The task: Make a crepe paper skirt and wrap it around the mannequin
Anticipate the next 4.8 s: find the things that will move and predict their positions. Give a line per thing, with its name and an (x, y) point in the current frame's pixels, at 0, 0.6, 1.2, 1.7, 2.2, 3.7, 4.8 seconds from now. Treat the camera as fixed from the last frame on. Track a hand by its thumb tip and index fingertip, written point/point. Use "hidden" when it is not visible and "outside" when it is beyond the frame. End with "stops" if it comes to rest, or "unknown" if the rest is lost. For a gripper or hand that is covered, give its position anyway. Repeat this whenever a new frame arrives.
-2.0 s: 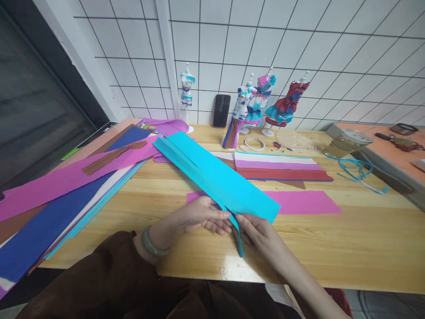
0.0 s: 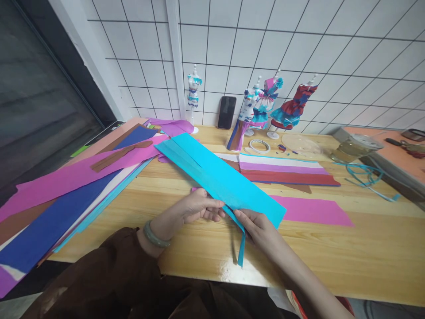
small dark scissors: (231, 210) (229, 206) (225, 204) (226, 202) (225, 201) (218, 196) (213, 191)
left hand: (228, 206)/(227, 203) (227, 207)/(226, 205) (227, 207)/(227, 205) (220, 197)/(220, 197) (219, 198)/(217, 197) (218, 198)/(218, 196) (210, 192)/(208, 190)
right hand: (234, 211)/(243, 229) (232, 204)/(239, 226) (228, 202)/(233, 221) (228, 202)/(235, 219) (226, 199)/(233, 219) (220, 196)/(228, 214) (213, 188)/(218, 210)

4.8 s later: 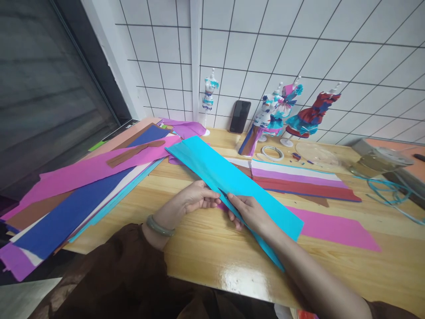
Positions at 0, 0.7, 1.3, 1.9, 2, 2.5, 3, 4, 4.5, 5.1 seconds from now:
small dark scissors: (226, 196) (224, 195) (225, 195) (224, 194) (224, 194) (219, 190) stops
left hand: (222, 197)/(220, 194) (223, 196)/(221, 193) (219, 189)/(219, 188) (211, 186)/(206, 182) (212, 186)/(206, 183) (212, 186)/(208, 182) (214, 189)/(210, 184) (213, 189)/(208, 184) (212, 187)/(207, 181) (211, 186)/(206, 182)

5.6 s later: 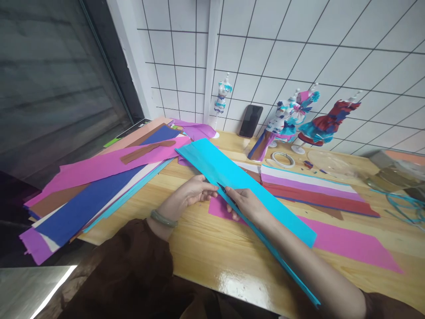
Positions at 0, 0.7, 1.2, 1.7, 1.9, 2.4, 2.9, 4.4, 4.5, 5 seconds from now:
small dark scissors: (223, 189) (221, 187) (221, 187) (222, 188) (221, 188) (221, 188) (223, 191) (214, 185) (213, 184) (211, 182)
left hand: (221, 189)/(218, 185) (221, 189)/(217, 184) (221, 189)/(216, 184) (217, 184)/(216, 182) (209, 179)/(207, 177) (211, 182)/(207, 178) (210, 183)/(208, 178) stops
right hand: (224, 186)/(227, 209) (222, 185)/(226, 207) (222, 186)/(227, 207) (223, 187)/(229, 207) (222, 187)/(230, 207) (222, 186)/(224, 209) (223, 189)/(227, 213) (215, 182)/(217, 206) (215, 182)/(216, 205) (212, 180)/(214, 200)

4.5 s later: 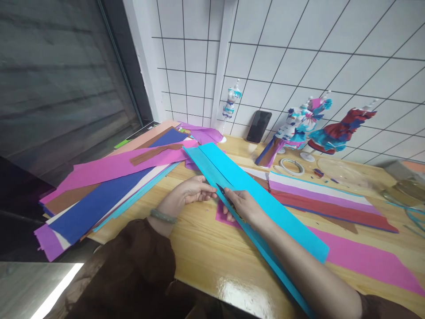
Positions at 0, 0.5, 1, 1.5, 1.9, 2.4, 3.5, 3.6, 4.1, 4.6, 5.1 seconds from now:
small dark scissors: (222, 190) (219, 187) (218, 187) (218, 187) (219, 188) (216, 185) (214, 185) (215, 185) (215, 185) (212, 183) (209, 180)
left hand: (219, 191)/(216, 186) (219, 191)/(216, 186) (218, 191)/(216, 185) (218, 191)/(215, 186) (213, 184)/(208, 179) (214, 185)/(210, 179) (213, 185)/(207, 180) stops
right hand: (223, 187)/(224, 210) (221, 185)/(222, 206) (219, 185)/(224, 206) (219, 186)/(225, 206) (219, 187)/(224, 209) (216, 183)/(218, 203) (215, 183)/(220, 200) (216, 183)/(220, 200) (216, 183)/(219, 203) (212, 180)/(212, 196) (209, 178)/(213, 195)

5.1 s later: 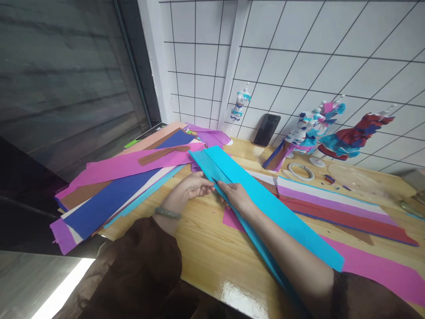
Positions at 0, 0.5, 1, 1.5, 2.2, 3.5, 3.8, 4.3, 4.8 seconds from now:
small dark scissors: (216, 183) (217, 183) (218, 184) (216, 181) (213, 179) (213, 180) (213, 179) (210, 176) (208, 175)
left hand: (219, 185)/(213, 180) (218, 186)/(214, 180) (211, 180)/(210, 175) (212, 181)/(210, 175) (212, 182)/(209, 175) (207, 177)/(205, 171) stops
right hand: (217, 180)/(220, 198) (217, 181)/(222, 198) (219, 182)/(223, 199) (217, 180)/(219, 196) (214, 177)/(218, 193) (214, 179)/(218, 193) (214, 177)/(217, 193) (211, 174)/(214, 190) (210, 173)/(213, 188)

